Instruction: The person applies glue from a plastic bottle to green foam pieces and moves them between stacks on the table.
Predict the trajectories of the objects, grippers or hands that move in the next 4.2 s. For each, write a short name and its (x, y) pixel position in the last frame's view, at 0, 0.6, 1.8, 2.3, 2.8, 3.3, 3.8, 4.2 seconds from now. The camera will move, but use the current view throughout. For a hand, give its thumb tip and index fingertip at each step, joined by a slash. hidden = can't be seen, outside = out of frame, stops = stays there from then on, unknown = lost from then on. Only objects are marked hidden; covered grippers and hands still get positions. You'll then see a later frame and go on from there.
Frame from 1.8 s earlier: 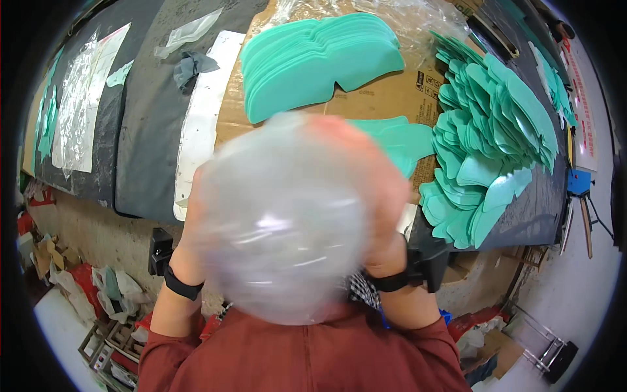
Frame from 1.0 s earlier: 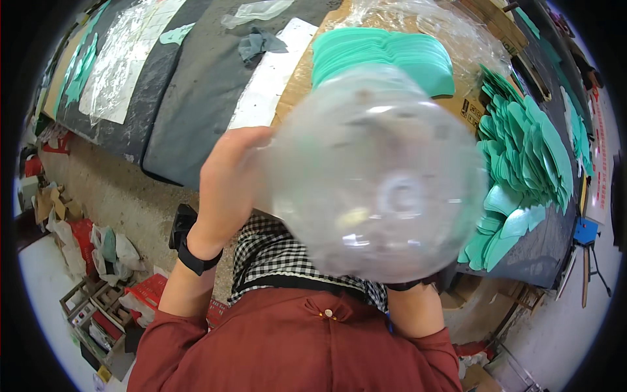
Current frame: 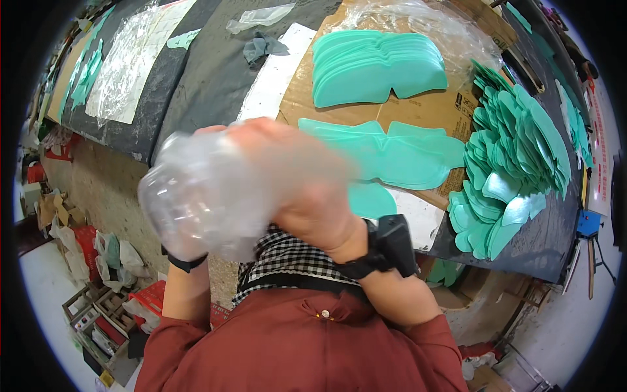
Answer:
clear plastic glue bottle wrapped in a plastic bag: (218, 191) (442, 215) (524, 205) (408, 203) (329, 226) (494, 185) (512, 199) (495, 227)
green notched foam piece: (380, 82) (380, 82) (384, 137) (338, 156) (397, 162) (375, 164) (388, 168) (376, 171)
left hand: (235, 159)/(238, 136) (313, 90)/(310, 59) (282, 120)/(291, 105) (298, 160)/(303, 140) (266, 147)/(264, 120) (328, 187)/(339, 168) (318, 186)/(331, 168) (321, 187)/(336, 171)
right hand: (260, 183)/(245, 139) (400, 208)/(423, 176) (499, 201)/(514, 183) (428, 199)/(409, 164) (350, 189)/(350, 150) (458, 189)/(477, 166) (494, 197)/(513, 184) (463, 219)/(489, 206)

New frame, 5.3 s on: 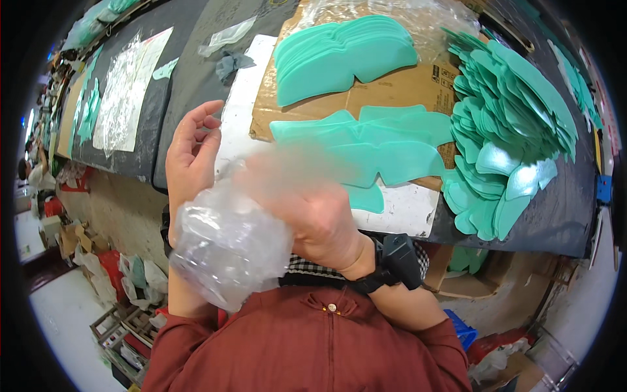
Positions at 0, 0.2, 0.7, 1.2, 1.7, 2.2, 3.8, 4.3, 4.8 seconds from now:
clear plastic glue bottle wrapped in a plastic bag: (233, 240) (291, 248) (488, 162) (478, 216) (496, 185) (527, 178) (359, 153) (274, 207) (452, 175)
green notched foam piece: (364, 162) (364, 162) (364, 162) (369, 157) (349, 146) (350, 129) (313, 149) stops
left hand: (218, 134)/(218, 107) (230, 139)/(232, 118) (330, 187)/(330, 164) (324, 181)/(323, 152) (273, 158)/(278, 134) (264, 157)/(268, 134) (275, 177)/(281, 159) (236, 171)/(237, 153) (260, 172)/(270, 153)
right hand: (266, 210)/(251, 173) (302, 224)/(299, 178) (451, 176)/(480, 165) (468, 231)/(455, 201) (459, 191)/(479, 165) (497, 175)/(502, 152) (356, 179)/(368, 127) (285, 176)/(275, 140) (400, 183)/(412, 154)

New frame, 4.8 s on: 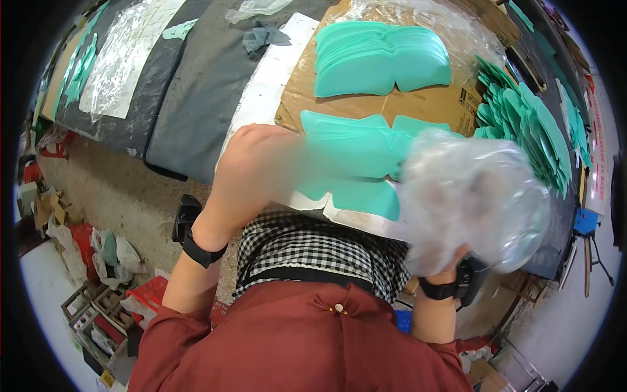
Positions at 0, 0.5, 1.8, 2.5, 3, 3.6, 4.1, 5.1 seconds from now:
clear plastic glue bottle wrapped in a plastic bag: (472, 198) (451, 106) (436, 189) (325, 147) (501, 196) (522, 229) (347, 208) (446, 165)
green notched foam piece: (384, 74) (384, 74) (384, 74) (384, 74) (384, 74) (383, 129) (413, 157) (345, 145)
left hand: (281, 162)/(298, 144) (208, 153)/(213, 135) (237, 120)/(244, 111) (262, 95)/(273, 81) (332, 86)/(323, 46) (298, 115)/(301, 104) (291, 157)/(296, 134) (255, 133)/(253, 107)
right hand: (424, 197)/(438, 171) (365, 161)/(381, 123) (410, 195)/(435, 160) (333, 165)/(371, 106) (458, 206)/(470, 185) (506, 223)/(507, 204) (363, 191)/(401, 147) (376, 192)/(403, 151)

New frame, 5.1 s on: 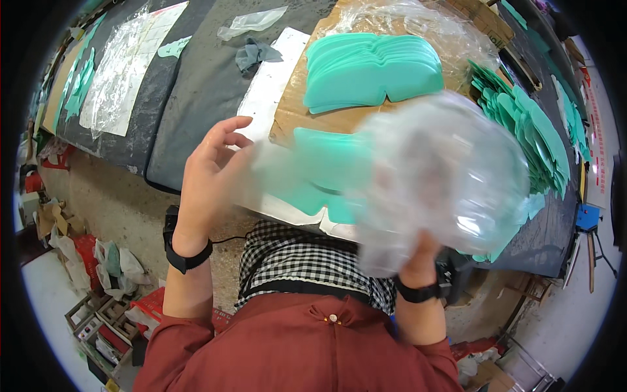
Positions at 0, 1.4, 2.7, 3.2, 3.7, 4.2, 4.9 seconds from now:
clear plastic glue bottle wrapped in a plastic bag: (439, 178) (268, 174) (498, 214) (494, 175) (482, 199) (525, 229) (459, 138)
green notched foam piece: (338, 162) (338, 162) (381, 173) (368, 169) (381, 170) (381, 160) (364, 163)
left hand: (251, 151)/(248, 125) (207, 165)/(210, 139) (296, 158)/(291, 142) (288, 172)/(285, 151) (288, 182)/(281, 168) (287, 173)/(301, 168) (299, 186)/(321, 176)
right hand: (371, 206)/(396, 166) (289, 179)/(309, 120) (483, 223)/(492, 214) (456, 175)/(473, 157) (440, 207)/(455, 190) (488, 224)/(502, 218) (420, 179)/(428, 160)

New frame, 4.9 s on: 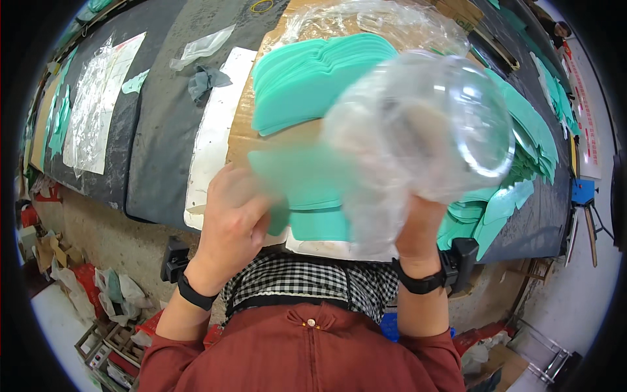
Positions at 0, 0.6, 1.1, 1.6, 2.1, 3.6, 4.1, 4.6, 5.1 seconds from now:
clear plastic glue bottle wrapped in a plastic bag: (419, 132) (452, 153) (357, 184) (452, 209) (233, 267) (454, 177) (223, 259) (473, 159) (465, 166)
green notched foam piece: (313, 178) (331, 183) (331, 183) (331, 183) (331, 183) (331, 183) (331, 183) (331, 183) hidden
green notched foam piece: (313, 96) (313, 96) (313, 96) (313, 96) (313, 96) (313, 96) (311, 95) (283, 116) (328, 184)
left hand: (257, 209)/(274, 197) (257, 209)/(271, 199) (184, 203)/(190, 190) (183, 187)/(191, 177) (178, 187)/(183, 174) (265, 121)/(251, 91) (244, 107)/(243, 94) (189, 142)/(200, 125) (265, 189)/(264, 173)
right hand: (383, 183)/(388, 162) (411, 179)/(424, 152) (321, 252)/(313, 187) (402, 230)/(420, 196) (223, 244)/(212, 192) (418, 203)/(428, 187) (272, 238)/(269, 199) (444, 179)/(461, 156) (415, 195)/(436, 175)

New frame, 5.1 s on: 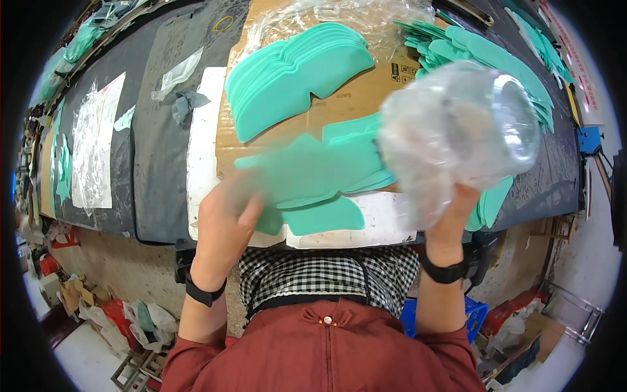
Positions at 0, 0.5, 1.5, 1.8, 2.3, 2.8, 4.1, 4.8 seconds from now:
clear plastic glue bottle wrapped in a plastic bag: (458, 132) (430, 105) (378, 109) (214, 275) (234, 284) (252, 159) (358, 179) (497, 161)
green notched foam piece: (318, 174) (315, 175) (307, 174) (307, 174) (307, 174) (307, 174) (261, 185) (317, 175)
left hand: (260, 191)/(258, 176) (258, 198)/(253, 174) (211, 207)/(202, 182) (197, 205)/(190, 184) (197, 196)/(194, 176) (195, 204)/(194, 187) (206, 187)/(231, 170) (252, 191)/(263, 185)
right hand: (413, 172)/(431, 147) (394, 144)/(412, 108) (347, 165)/(338, 135) (236, 242)/(214, 208) (255, 259)/(232, 223) (265, 206)/(255, 149) (330, 194)/(353, 143) (441, 181)/(464, 153)

